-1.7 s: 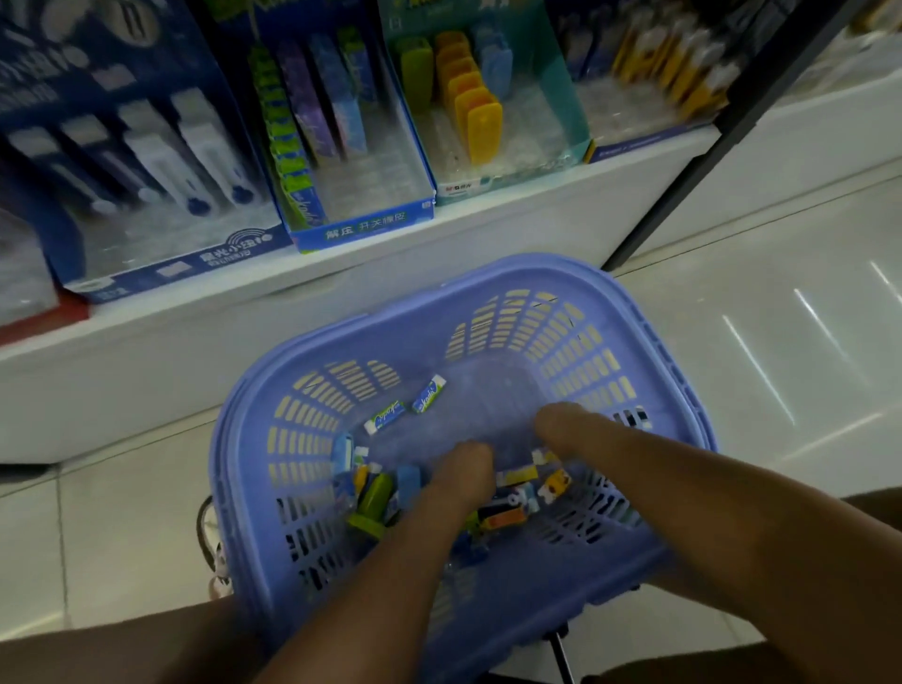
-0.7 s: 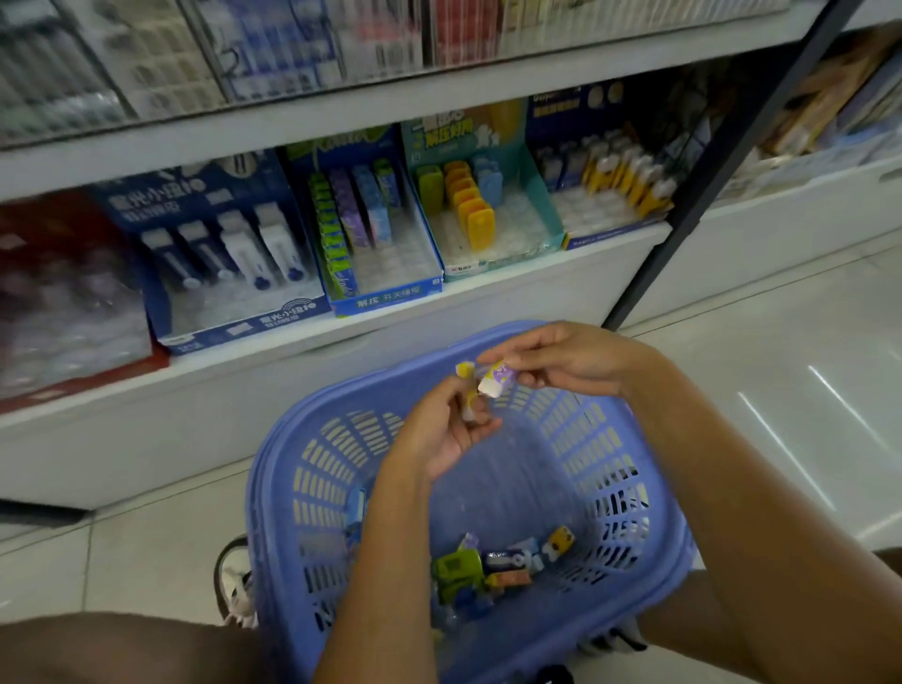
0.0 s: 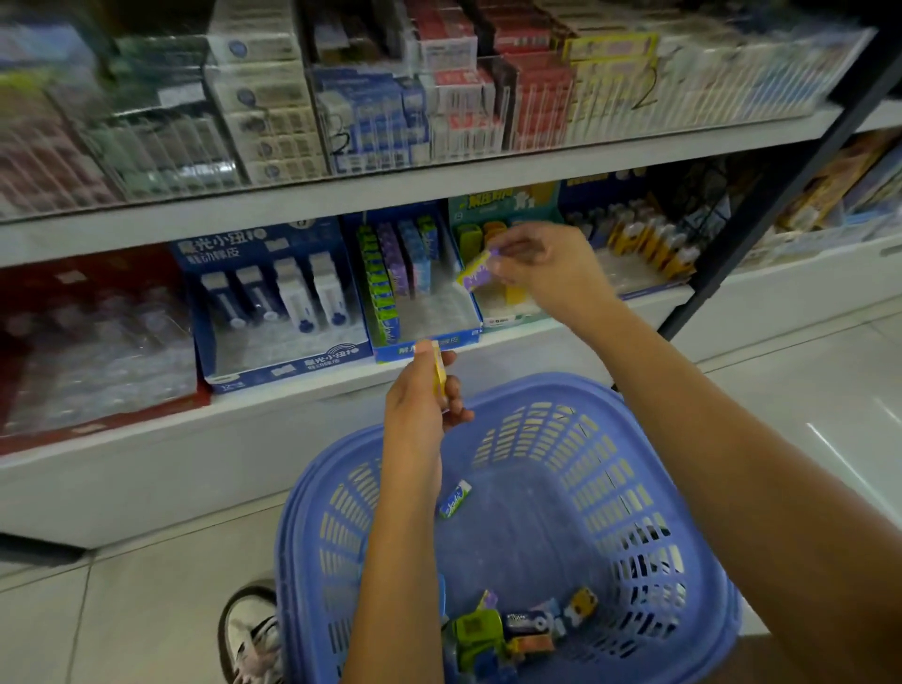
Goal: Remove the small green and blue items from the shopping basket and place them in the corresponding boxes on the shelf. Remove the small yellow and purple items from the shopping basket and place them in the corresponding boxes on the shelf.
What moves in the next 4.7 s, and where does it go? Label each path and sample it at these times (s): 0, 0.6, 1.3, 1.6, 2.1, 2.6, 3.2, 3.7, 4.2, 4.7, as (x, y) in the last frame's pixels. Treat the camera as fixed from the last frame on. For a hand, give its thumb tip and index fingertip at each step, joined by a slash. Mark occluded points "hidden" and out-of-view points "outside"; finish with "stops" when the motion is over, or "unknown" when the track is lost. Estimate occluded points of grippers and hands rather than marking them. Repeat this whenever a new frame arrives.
yellow and purple eraser: (476, 271) (405, 284) stops
yellow and purple eraser: (440, 375) (367, 365) (370, 368) (383, 363) (410, 350) (415, 276) (406, 294) (407, 302) stops
pink and light blue eraser: (531, 645) (531, 645) (531, 645) (531, 645) (531, 645) (531, 645) (531, 645) (531, 645) (531, 645) (501, 531)
left hand: (422, 339)/(459, 357) (354, 342)/(385, 355) (361, 362)/(385, 365) (376, 355)/(390, 362) (394, 341)/(410, 342) (407, 333)/(388, 292) (407, 341)/(390, 298) (471, 550)/(468, 542) (483, 624)/(473, 609) (412, 531)/(408, 509)
right hand: (492, 264)/(489, 252) (408, 276)/(401, 264) (405, 276)/(395, 268) (398, 273)/(390, 261) (430, 362)/(399, 331) (421, 269)/(421, 254) (408, 287)/(407, 278) (531, 534)/(529, 522) (565, 616)/(559, 605) (512, 522)/(512, 533)

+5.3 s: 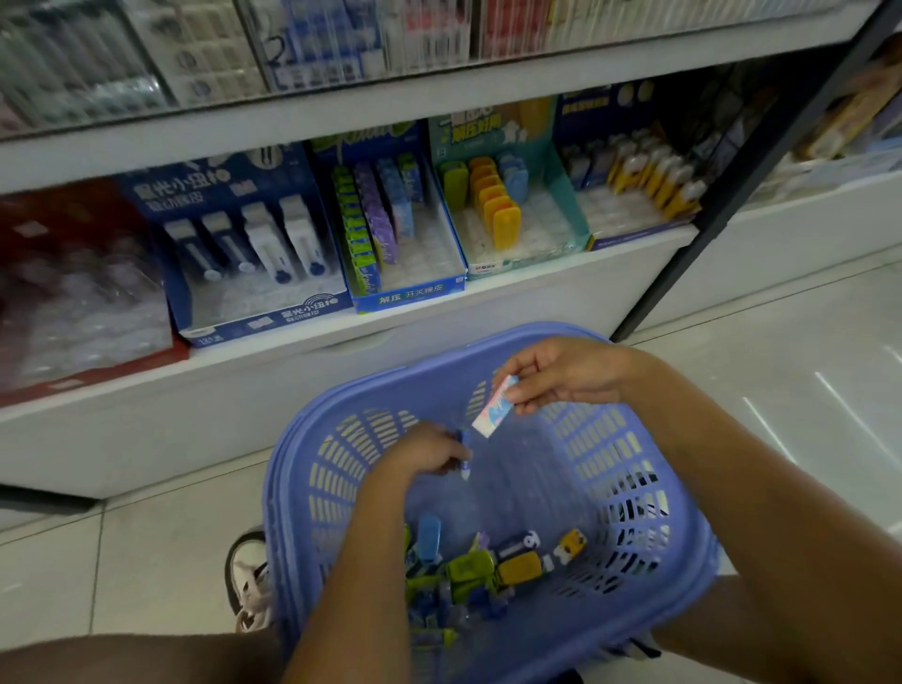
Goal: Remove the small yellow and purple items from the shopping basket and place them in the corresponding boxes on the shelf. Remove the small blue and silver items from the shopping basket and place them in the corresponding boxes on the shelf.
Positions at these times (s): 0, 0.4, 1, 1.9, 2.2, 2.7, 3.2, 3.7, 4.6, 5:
pink and light blue eraser: (496, 406) (470, 226) (404, 225) stops
green and blue eraser: (462, 454) (447, 367) (383, 321) (430, 282) (435, 186) (416, 187) stops
green and blue eraser: (448, 448) (448, 448) (448, 448) (448, 448) (448, 448) (448, 448) (448, 448) (448, 448) (449, 457) (474, 485)
left hand: (466, 455)/(463, 458) (458, 356)/(449, 369) (398, 317)/(386, 315) (453, 284)/(432, 276) (456, 313)/(419, 264) (448, 318)/(416, 260) (447, 318)/(418, 262) (434, 304)/(431, 281) (440, 522)/(438, 519) (488, 599)/(488, 588)
right hand: (508, 396)/(493, 392) (488, 221)/(486, 206) (406, 218)/(399, 209) (433, 279)/(426, 271) (442, 173)/(442, 163) (420, 174)/(425, 167) (425, 172)/(432, 165) (429, 180)/(439, 184) (444, 464)/(440, 451) (482, 496)/(489, 490)

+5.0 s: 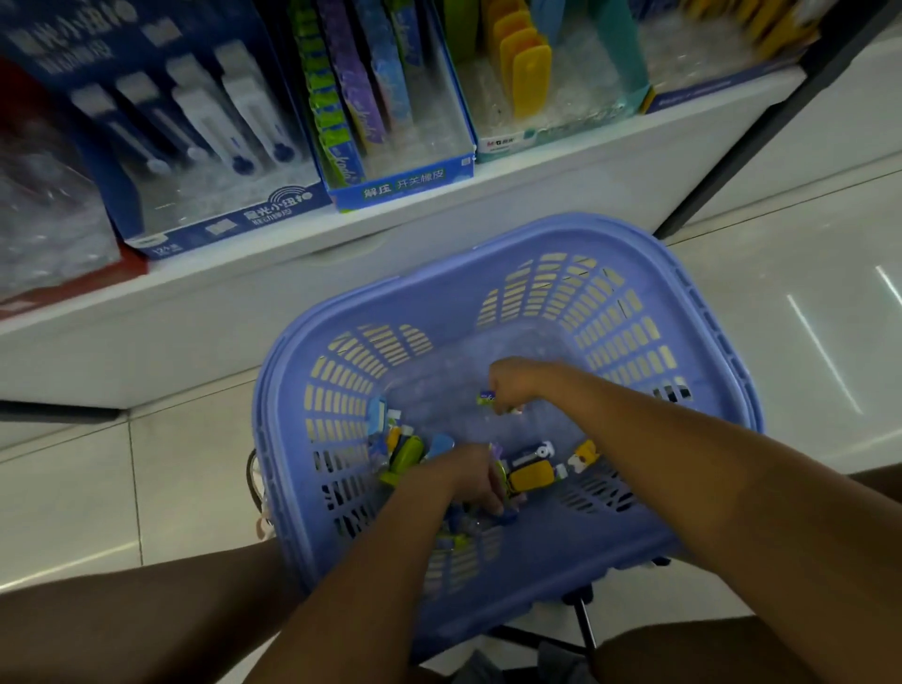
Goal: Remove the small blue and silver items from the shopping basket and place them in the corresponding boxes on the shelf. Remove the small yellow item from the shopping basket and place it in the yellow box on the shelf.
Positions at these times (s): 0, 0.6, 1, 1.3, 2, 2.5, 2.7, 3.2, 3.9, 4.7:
green and blue eraser: (488, 399) (540, 368) (538, 224) (458, 28) (409, 35) (414, 51) stops
blue eraser with clear silver cap: hidden hidden (495, 350) (438, 244) (411, 212) (429, 178) (477, 190) (699, 12) outside outside
left hand: (499, 509)/(500, 498) (509, 512)/(501, 493) (506, 346)/(507, 349) (436, 227)/(457, 235) (413, 206)/(425, 200) (428, 188)/(412, 171) (473, 167)/(437, 159) (637, 84)/(607, 130) (598, 165)/(592, 82) (518, 455)/(510, 459)
right hand: (497, 410)/(503, 405) (528, 367)/(539, 374) (544, 223)/(543, 211) (475, 16)/outside (409, 6)/outside (434, 98)/(421, 88) (492, 203)/(484, 162) outside outside (540, 412)/(546, 405)

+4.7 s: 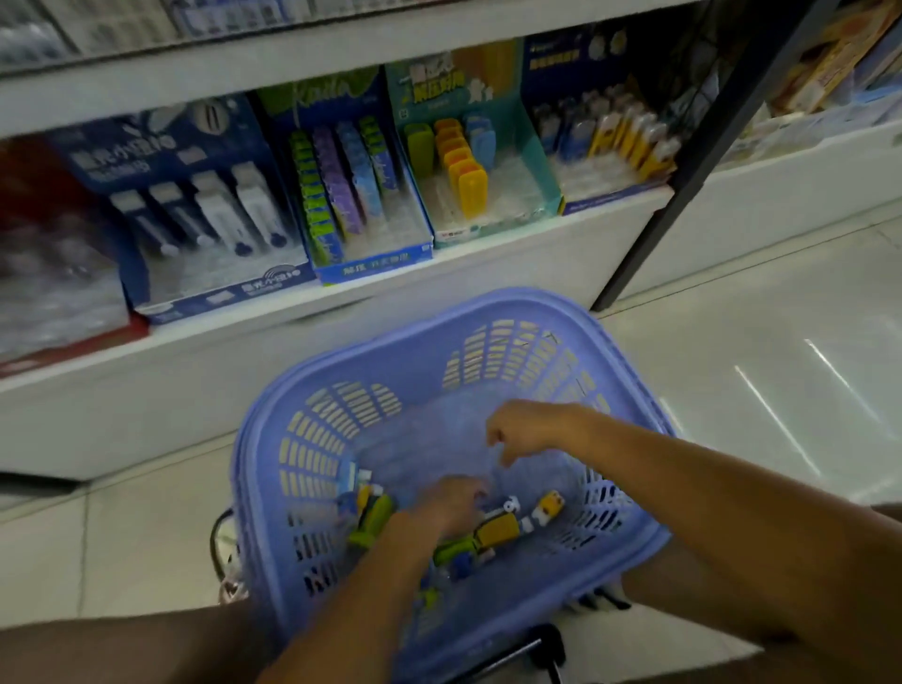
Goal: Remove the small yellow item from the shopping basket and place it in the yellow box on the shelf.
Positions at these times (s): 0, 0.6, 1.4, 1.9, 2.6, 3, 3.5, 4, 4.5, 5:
yellow eraser with white cartoon cap: (547, 508) (545, 512) (526, 366) (621, 132) (609, 132) (613, 137) stops
yellow plastic eraser case: (498, 530) (498, 530) (493, 409) (500, 265) (488, 254) (490, 253) (469, 240) (488, 232) (486, 191) (479, 190)
left hand: (484, 506)/(477, 512) (485, 531)/(479, 517) (492, 411)/(485, 426) (498, 264)/(494, 294) (485, 253)/(492, 277) (486, 254)/(496, 278) (458, 237)/(470, 248) (452, 223)/(482, 235) (484, 240)/(481, 231) (481, 269)/(464, 209)
right hand: (501, 461)/(507, 455) (548, 500)/(553, 502) (529, 375)/(525, 362) (629, 133)/(636, 120) (621, 113)/(615, 105) (635, 115)/(626, 115) (529, 189)/(513, 128) (481, 222)/(478, 223) (490, 195)/(484, 179) (477, 185)/(458, 154)

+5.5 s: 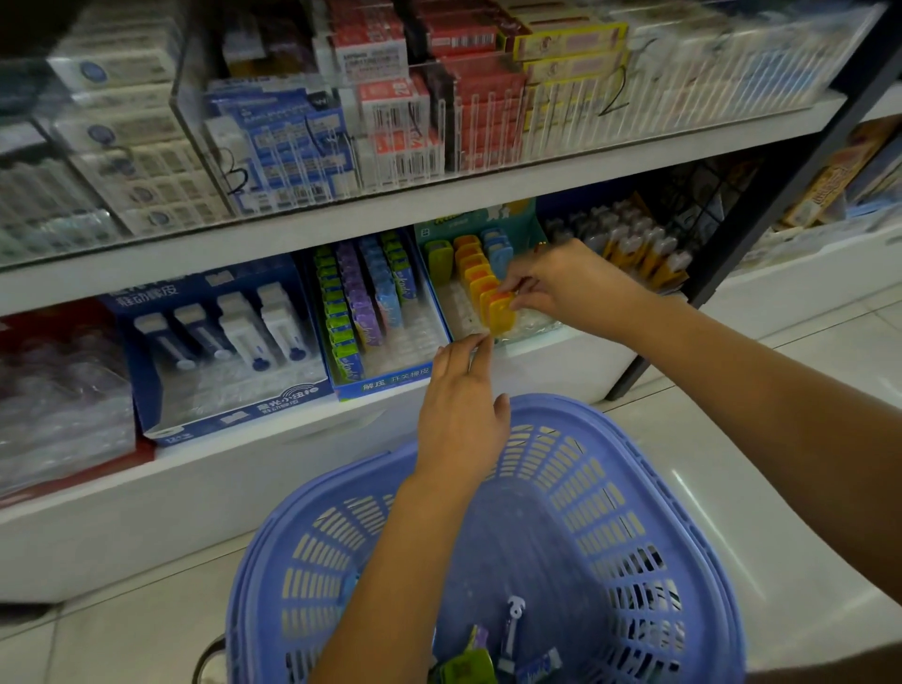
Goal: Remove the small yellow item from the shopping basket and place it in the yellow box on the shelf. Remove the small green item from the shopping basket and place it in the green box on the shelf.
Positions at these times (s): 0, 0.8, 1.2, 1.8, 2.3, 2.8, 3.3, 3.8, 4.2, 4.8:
green plastic eraser case: (467, 668) (467, 668) (467, 668) (462, 668) (468, 561) (466, 367) (449, 272) (443, 274) (439, 274) hidden
green plastic eraser case: hidden hidden hidden (396, 621) (406, 523) (405, 445) (403, 429) (408, 407) (414, 402) (450, 270)
left hand: (504, 385)/(482, 325) (428, 622)/(418, 609) (384, 622)/(378, 624) (395, 617)/(380, 609) (410, 497)/(419, 510) (412, 402)/(429, 418) (406, 416)/(420, 403) (416, 409)/(419, 402) (412, 400)/(401, 394) (452, 382)/(427, 331)
right hand: (510, 302)/(504, 289) (491, 572)/(501, 573) (484, 678)/(467, 630) (481, 658)/(464, 627) (480, 561)/(461, 555) (475, 365)/(472, 328) (450, 266)/(439, 238) (441, 257)/(439, 251) (432, 249)/(426, 243) (454, 267)/(439, 235)

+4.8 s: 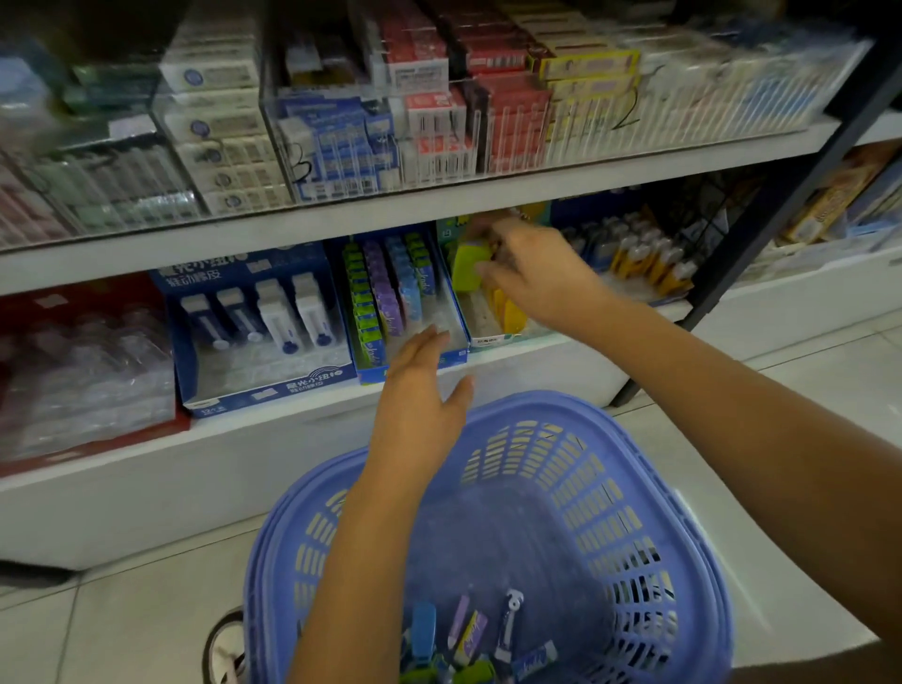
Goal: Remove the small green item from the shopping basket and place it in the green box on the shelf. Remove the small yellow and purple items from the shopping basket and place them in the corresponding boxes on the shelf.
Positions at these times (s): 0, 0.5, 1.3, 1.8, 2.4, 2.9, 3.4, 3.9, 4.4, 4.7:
green plastic eraser case: (471, 267) (465, 282) (468, 287) (468, 287) (468, 287) (468, 287) (468, 287) (468, 287) hidden hidden
yellow and purple eraser: (471, 637) (471, 637) (471, 637) (471, 637) (468, 597) (509, 483) (566, 369) (520, 271) (395, 313) (393, 325)
yellow and purple eraser: (458, 621) (458, 621) (458, 621) (458, 621) (452, 619) (489, 467) (520, 373) (465, 350) (431, 375) (419, 381)
left hand: (468, 369)/(447, 323) (462, 388)/(432, 332) (454, 394)/(439, 346) (443, 657)/(441, 638) (462, 589)/(446, 589) (493, 479)/(503, 483) (521, 382)/(533, 389) (454, 359)/(474, 368) (421, 388)/(440, 397) (411, 392)/(425, 398)
right hand: (475, 264)/(463, 234) (470, 271)/(458, 255) (474, 306)/(485, 315) (486, 601)/(472, 579) (471, 610)/(460, 582) (520, 481)/(499, 457) (566, 356)/(550, 345) (522, 269)/(529, 250) (401, 310)/(401, 300) (397, 317)/(396, 305)

